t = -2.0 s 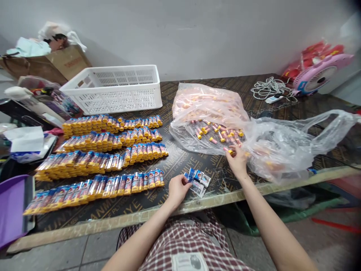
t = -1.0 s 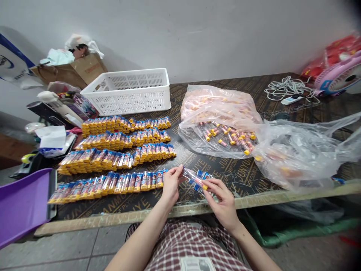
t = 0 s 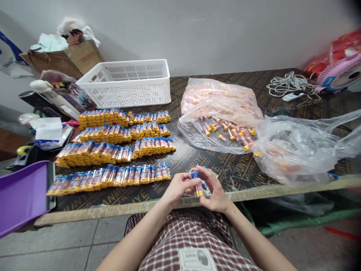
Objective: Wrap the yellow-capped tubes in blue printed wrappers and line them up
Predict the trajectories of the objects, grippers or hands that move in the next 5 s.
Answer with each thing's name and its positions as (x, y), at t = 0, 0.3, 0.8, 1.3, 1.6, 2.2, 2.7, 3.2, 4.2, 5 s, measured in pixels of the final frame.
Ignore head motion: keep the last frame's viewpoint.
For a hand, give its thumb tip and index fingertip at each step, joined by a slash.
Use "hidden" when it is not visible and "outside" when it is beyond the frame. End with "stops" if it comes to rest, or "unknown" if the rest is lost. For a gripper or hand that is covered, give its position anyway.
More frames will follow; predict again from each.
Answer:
yellow-capped pink tube: hidden hidden hidden hidden (248, 145) (218, 160) (209, 169) (203, 171) (197, 184) (190, 180)
blue printed wrapper: hidden hidden hidden (203, 182) (204, 183) (201, 181) (191, 167) (189, 165) (196, 178) (189, 176)
left hand: (201, 180)/(200, 181) (201, 179)/(200, 182) (161, 166)/(152, 161) (199, 179)/(194, 178) (199, 179)/(197, 180) (195, 176)/(193, 178) (190, 162)/(188, 164) (186, 159)/(185, 163) (198, 175)/(200, 177) (190, 171)/(187, 172)
right hand: (203, 196)/(198, 169) (200, 195)/(198, 168) (175, 171)/(173, 160) (227, 146)/(228, 141) (247, 147)/(247, 141) (220, 163)/(217, 159) (215, 176)/(213, 169) (210, 180)/(206, 172) (204, 193)/(195, 168) (193, 189)/(195, 160)

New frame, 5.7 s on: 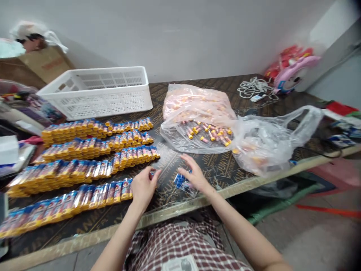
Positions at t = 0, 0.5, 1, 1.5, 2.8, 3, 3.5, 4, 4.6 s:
yellow-capped pink tube: hidden hidden (213, 153) (216, 157) (182, 190) (184, 194) (184, 196) (169, 190) (139, 179)
blue printed wrapper: hidden (189, 187) (188, 186) (185, 184) (179, 182) (180, 187) (181, 190) (167, 184) (139, 177)
left hand: (162, 172)/(158, 173) (181, 184)/(178, 187) (179, 185)/(178, 186) (179, 177)/(177, 176) (182, 183)/(181, 180) (184, 186)/(185, 188) (185, 189)/(186, 192) (169, 182)/(166, 183) (150, 174)/(144, 174)
right hand: (181, 167)/(181, 156) (211, 138)/(222, 130) (212, 155)/(212, 150) (212, 159)/(211, 155) (188, 193)/(186, 172) (190, 200)/(183, 176) (190, 205)/(182, 178) (183, 200)/(182, 171) (198, 170)/(199, 158)

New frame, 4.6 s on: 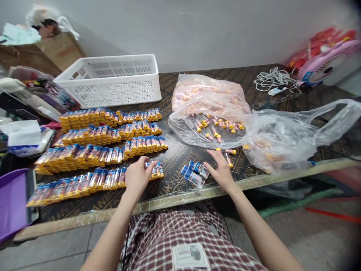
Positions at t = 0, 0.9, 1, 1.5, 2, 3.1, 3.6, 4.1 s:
yellow-capped pink tube: (218, 151) (220, 153) (218, 154) (202, 163) (195, 168) (189, 181) (189, 182) hidden
blue printed wrapper: (193, 177) (195, 178) (195, 177) (181, 160) (182, 161) (188, 175) (189, 175) hidden
left hand: (158, 163)/(152, 162) (188, 175)/(186, 176) (188, 175)/(187, 176) (181, 159)/(179, 159) (177, 156)/(176, 160) (193, 174)/(194, 173) (194, 175)/(195, 174) (150, 166)/(140, 159)
right hand: (206, 163)/(207, 151) (216, 156)/(215, 145) (215, 157)/(213, 151) (210, 171)/(207, 164) (203, 178)/(198, 168) (197, 189)/(188, 163) (195, 190)/(191, 162) (221, 154)/(224, 146)

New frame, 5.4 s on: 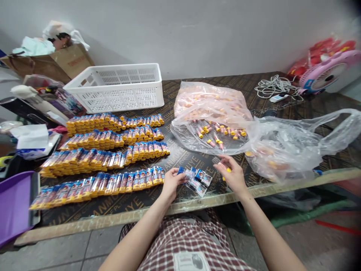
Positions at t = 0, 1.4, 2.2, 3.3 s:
yellow-capped pink tube: (225, 167) (189, 184) (194, 192) (157, 172)
blue printed wrapper: (187, 174) (184, 175) (191, 186) (157, 170)
left hand: (188, 174)/(182, 173) (188, 174)/(183, 169) (195, 185)/(195, 185) (164, 172)/(159, 172)
right hand: (217, 165)/(219, 158) (198, 189)/(192, 177) (198, 200)/(193, 174) (214, 171)/(216, 163)

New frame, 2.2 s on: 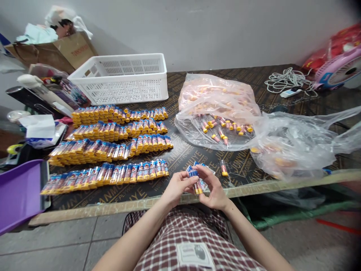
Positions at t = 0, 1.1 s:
yellow-capped pink tube: (197, 185) (161, 164)
blue printed wrapper: (195, 179) (160, 163)
left hand: (198, 178)/(198, 179) (167, 165)/(162, 165)
right hand: (200, 193)/(196, 167) (217, 165)/(219, 158)

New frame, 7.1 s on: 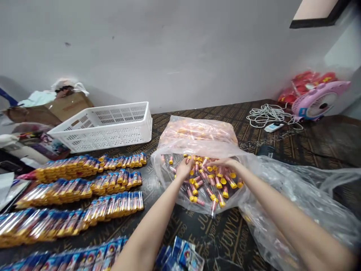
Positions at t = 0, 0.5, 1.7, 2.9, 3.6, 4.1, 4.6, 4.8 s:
bunch of yellow-capped tubes: (208, 177) (215, 185) hidden (215, 190) stops
yellow-capped pink tube: hidden hidden hidden (165, 219) (165, 219) (165, 218) (168, 221) (176, 223)
yellow-capped pink tube: hidden hidden (145, 228) hidden (141, 261) outside stops
left hand: (192, 158)/(191, 161) (202, 189)/(194, 179) outside (154, 228)/(155, 220) (153, 231)/(151, 218) (148, 243)/(147, 234) outside outside
right hand: (211, 153)/(210, 152) (215, 188)/(218, 172) unknown

